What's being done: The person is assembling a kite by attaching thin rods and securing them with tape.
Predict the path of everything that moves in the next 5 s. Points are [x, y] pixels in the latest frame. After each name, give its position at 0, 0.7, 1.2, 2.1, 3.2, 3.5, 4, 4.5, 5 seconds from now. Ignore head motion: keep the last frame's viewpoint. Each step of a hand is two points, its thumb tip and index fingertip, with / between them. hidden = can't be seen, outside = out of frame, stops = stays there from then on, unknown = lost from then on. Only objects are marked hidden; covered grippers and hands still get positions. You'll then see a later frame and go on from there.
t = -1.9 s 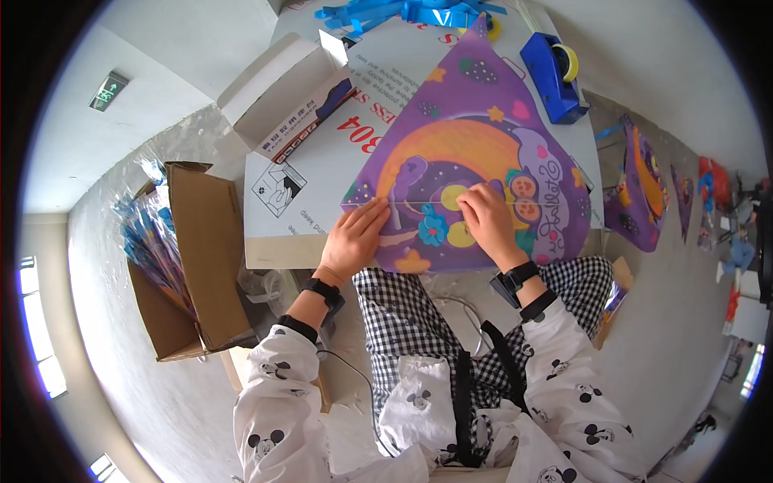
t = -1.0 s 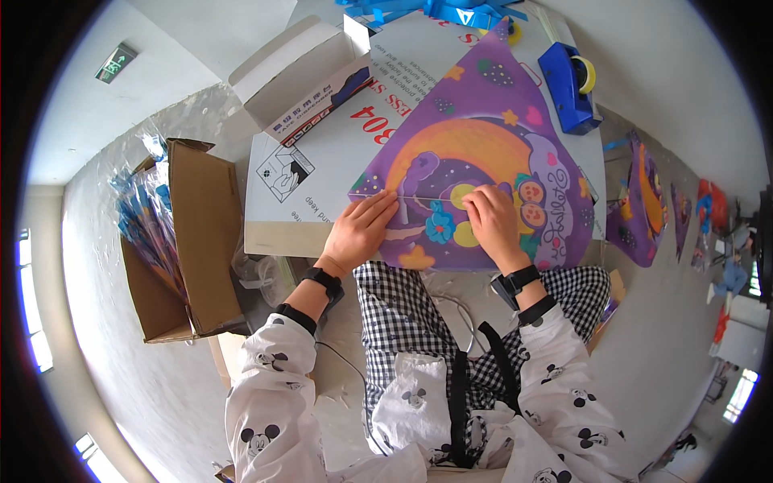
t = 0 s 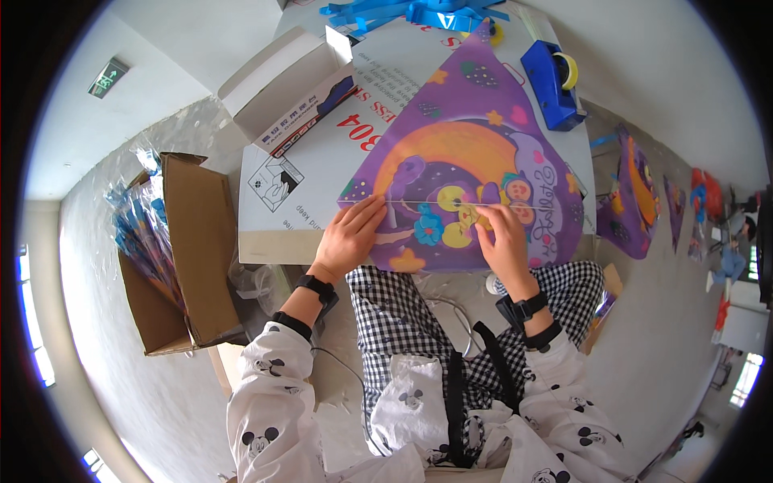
long clear tape strip: hidden hidden [557, 106] [590, 140] [584, 211] [585, 219] [584, 256] [448, 241] [458, 223]
left hand: [369, 231]/[384, 208] [373, 234]/[387, 214] [529, 256]/[532, 226] [556, 100]/[553, 118] [567, 104]/[563, 118] [567, 115]/[564, 121] [378, 78]/[376, 44] [264, 244]/[257, 218] [298, 214]/[301, 211]
right hand: [481, 225]/[483, 210] [590, 182]/[595, 169] [562, 97]/[558, 103] [600, 166]/[591, 160] [586, 327]/[587, 331] [586, 329]/[587, 330] [623, 312]/[623, 308] [569, 251]/[568, 245] [576, 230]/[576, 231]

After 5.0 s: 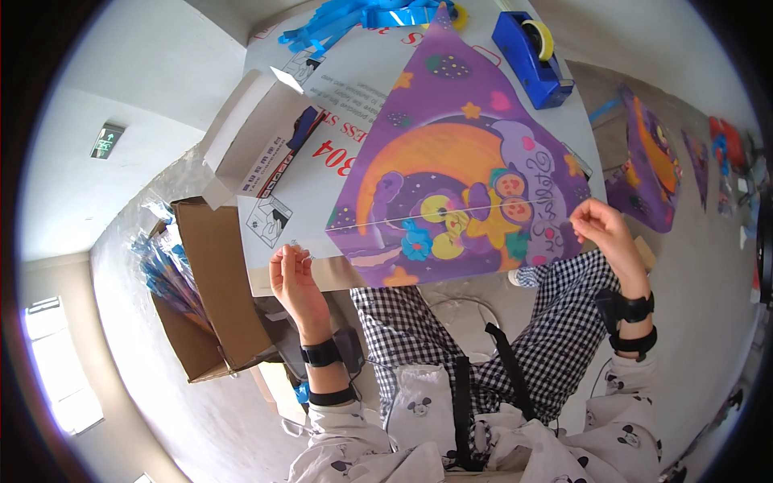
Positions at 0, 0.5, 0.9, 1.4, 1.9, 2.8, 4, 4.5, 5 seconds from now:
long clear tape strip: [435, 239] [445, 214] stops
left hand: [285, 253]/[288, 250] [306, 231]/[307, 234] [311, 231]/[309, 234] [318, 233]/[318, 235] [314, 233]/[314, 236] [319, 231]/[319, 235] [322, 232]/[320, 237] [327, 232]/[324, 237] [328, 231]/[325, 237]
right hand: [575, 220]/[576, 221] [555, 196]/[564, 187] [550, 197]/[560, 187] [557, 197]/[567, 190] stops

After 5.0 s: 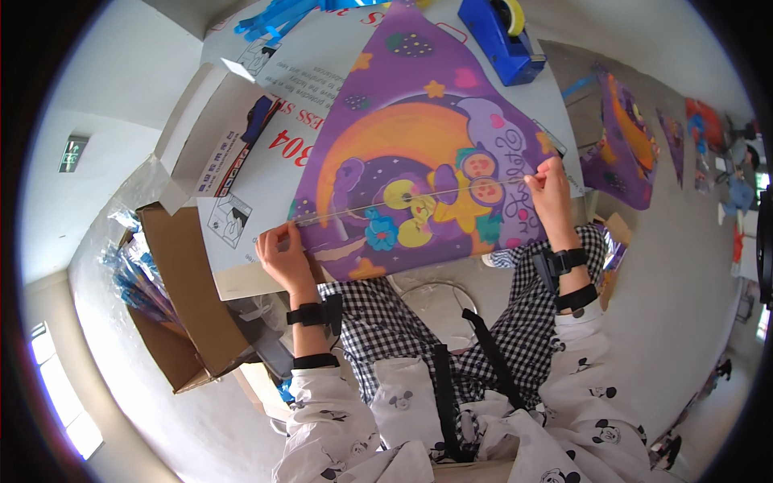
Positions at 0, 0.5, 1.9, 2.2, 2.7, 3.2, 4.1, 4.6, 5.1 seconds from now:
long clear tape strip: [411, 198] [409, 198] [405, 202] [417, 197] [395, 201] [423, 187] [412, 198] stops
short clear tape piece: hidden hidden hidden hidden hidden hidden hidden [528, 42] [533, 58]
left hand: [293, 225]/[290, 231] [292, 226]/[290, 230] [292, 226]/[289, 230] [301, 222]/[297, 226] [295, 225]/[291, 228] [334, 239]/[307, 208] [302, 244]/[288, 224] [300, 245]/[287, 222] unknown
right hand: [527, 175]/[543, 169] [526, 175]/[543, 170] [561, 168]/[540, 151] [325, 195]/[305, 194] [424, 183]/[404, 172] [420, 179]/[401, 169] [527, 42]/[528, 49] [535, 52]/[536, 50] [536, 51]/[537, 51]

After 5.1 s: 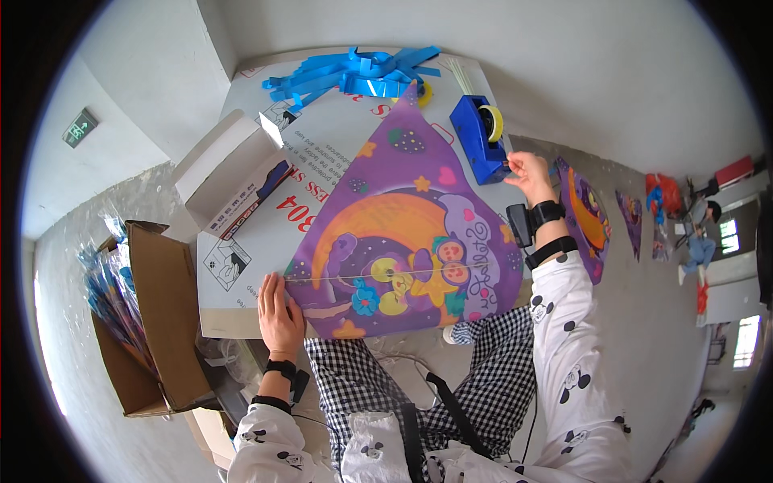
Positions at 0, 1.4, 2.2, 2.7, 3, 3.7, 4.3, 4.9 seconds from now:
short clear tape piece: [506, 159] [507, 177] [412, 271] [348, 347] [333, 332] [303, 277] stops
right hand: [509, 153]/[510, 153] [518, 180]/[519, 186] [419, 258]/[423, 246] [361, 355]/[357, 337] [361, 322]/[367, 294] [315, 276]/[319, 273] [312, 275]/[317, 271] [307, 277]/[317, 271]

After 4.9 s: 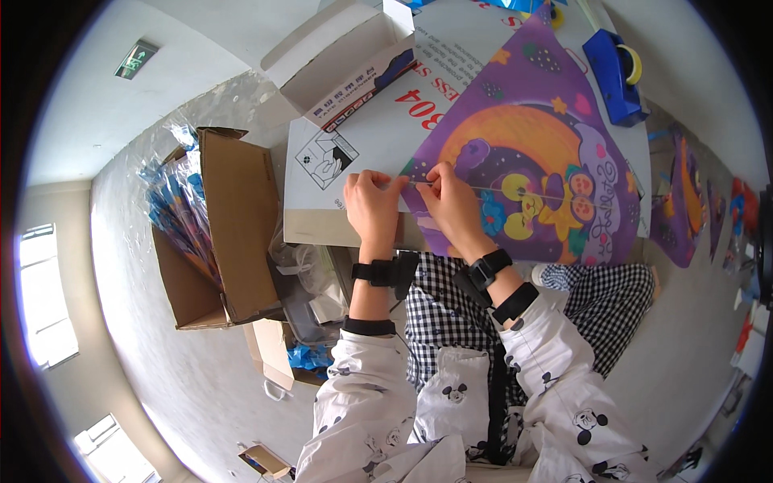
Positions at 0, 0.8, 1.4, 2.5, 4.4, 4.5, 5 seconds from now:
purple cartoon kite: [529, 152] [544, 178] [574, 338] [618, 373] [620, 366] [624, 357] [699, 125]
short clear tape piece: [412, 182] [431, 226] [593, 466] hidden hidden hidden hidden
left hand: [402, 181]/[383, 183] [427, 229]/[402, 219] [561, 440]/outside unknown
right hand: [422, 183]/[435, 178] [456, 224]/[442, 178] [608, 453]/[629, 465] unknown

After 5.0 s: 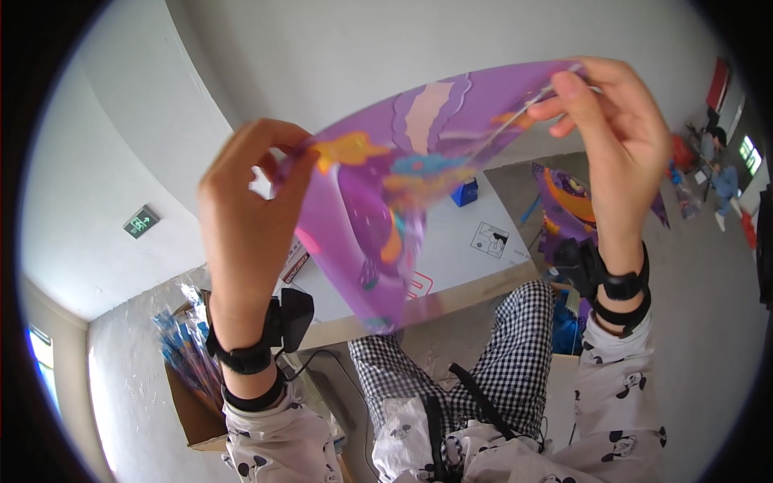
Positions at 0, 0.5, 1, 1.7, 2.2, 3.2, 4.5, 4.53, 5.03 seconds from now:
purple cartoon kite: [393, 187] [375, 233] [375, 237] [382, 240] [381, 239] [388, 232] [376, 237] stops
short clear tape piece: hidden hidden hidden [468, 179] [471, 187] [492, 210] [419, 314] stops
left hand: [309, 166]/[303, 155] [381, 309]/[380, 299] [411, 297]/[392, 288] [415, 299]/[407, 296] [413, 299]/[404, 294] [417, 293]/[415, 291] [412, 298]/[418, 304] stops
right hand: [545, 93]/[541, 84] [430, 294]/[432, 279] [465, 233]/[468, 220] [466, 177]/[468, 180] [474, 180]/[474, 182] [484, 207]/[486, 208] [426, 307]/[440, 301] stops

